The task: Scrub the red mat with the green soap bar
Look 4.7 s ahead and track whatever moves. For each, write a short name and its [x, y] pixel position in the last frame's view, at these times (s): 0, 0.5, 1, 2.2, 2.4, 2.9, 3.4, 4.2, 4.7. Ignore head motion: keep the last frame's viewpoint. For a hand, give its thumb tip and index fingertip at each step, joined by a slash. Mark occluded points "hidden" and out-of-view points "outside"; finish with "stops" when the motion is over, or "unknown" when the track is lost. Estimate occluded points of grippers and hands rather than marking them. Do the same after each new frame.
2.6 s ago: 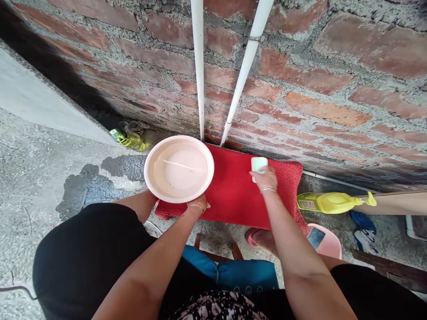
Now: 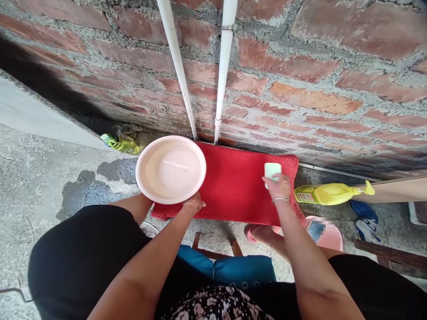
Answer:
pale green soap bar: [272, 172] [240, 176] [258, 190] [220, 201] [212, 204] [209, 199] [237, 195] [221, 179] [213, 169]
right hand: [263, 179]/[271, 178] [236, 187]/[241, 183] [251, 201]/[258, 199] [225, 214]/[227, 211] [250, 202]/[253, 201] [262, 200]/[263, 201] stops

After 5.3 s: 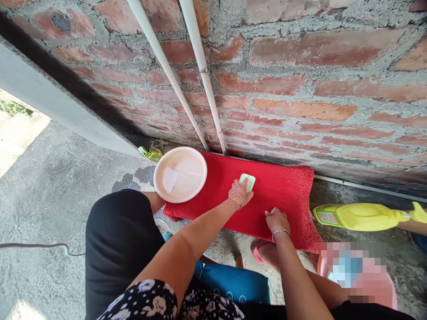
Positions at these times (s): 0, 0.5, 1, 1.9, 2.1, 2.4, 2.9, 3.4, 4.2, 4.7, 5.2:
pale green soap bar: [247, 183] [246, 176] [248, 169] [220, 168] [257, 186] [226, 166] [234, 179] [240, 192] [226, 207] [197, 211] [203, 215]
left hand: [249, 189]/[241, 175] [248, 182]/[241, 170] [252, 178]/[246, 166] [233, 174]/[223, 166] [258, 194]/[252, 180] [237, 172]/[227, 163] [243, 188]/[234, 177] [244, 204]/[238, 189] [231, 220]/[225, 202] [207, 218]/[194, 204] [211, 225]/[201, 206]

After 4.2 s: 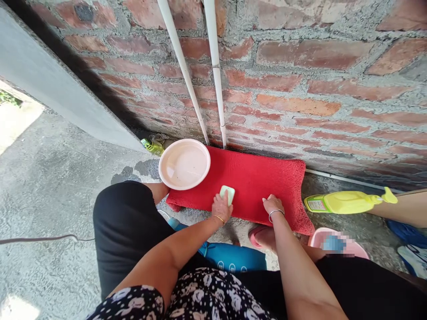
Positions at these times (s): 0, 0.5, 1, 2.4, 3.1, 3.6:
pale green soap bar: [227, 195] [200, 198] [205, 201] [226, 180] [239, 179] [226, 193]
left hand: [232, 206]/[226, 190] [209, 205]/[197, 192] [213, 211]/[204, 194] [234, 189]/[225, 177] [244, 189]/[238, 176] [231, 200]/[225, 189]

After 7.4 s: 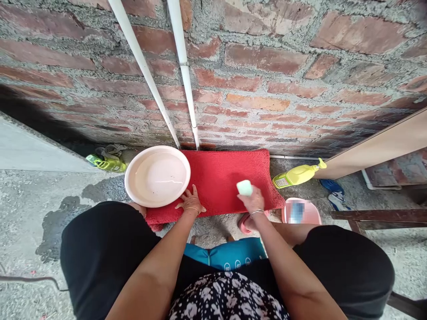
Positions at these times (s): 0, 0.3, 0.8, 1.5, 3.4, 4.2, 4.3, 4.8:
pale green soap bar: [256, 196] [225, 187] [234, 188] [230, 187] [277, 199] [253, 185] [269, 188] [248, 184]

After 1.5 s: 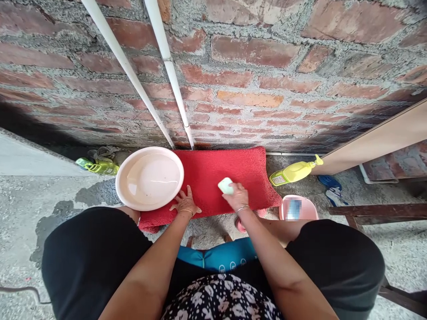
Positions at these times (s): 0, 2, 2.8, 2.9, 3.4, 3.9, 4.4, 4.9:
pale green soap bar: [226, 187] [274, 198] [249, 184] [266, 186] [244, 183] [251, 179] [228, 177] [260, 175]
right hand: [224, 195]/[229, 186] [271, 205]/[275, 200] [249, 194]/[251, 186] [261, 193]/[266, 188] [245, 191]/[248, 185] [250, 187]/[255, 182] [229, 185]/[231, 179] [254, 180]/[261, 177]

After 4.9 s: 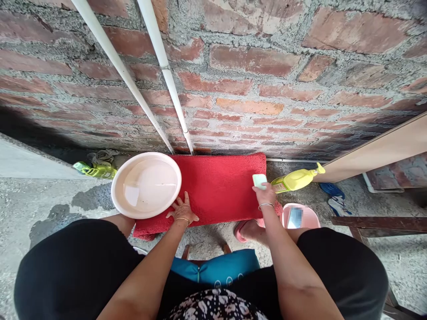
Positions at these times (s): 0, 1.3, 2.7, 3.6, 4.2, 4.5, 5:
pale green soap bar: [260, 182] [235, 168] [205, 156] [222, 166] [210, 175] [241, 172] [217, 170]
right hand: [254, 187]/[261, 185] [231, 175]/[236, 171] [206, 164]/[209, 158] [221, 175]/[224, 168] [213, 184]/[215, 176] [240, 182]/[243, 175] [217, 179]/[219, 172]

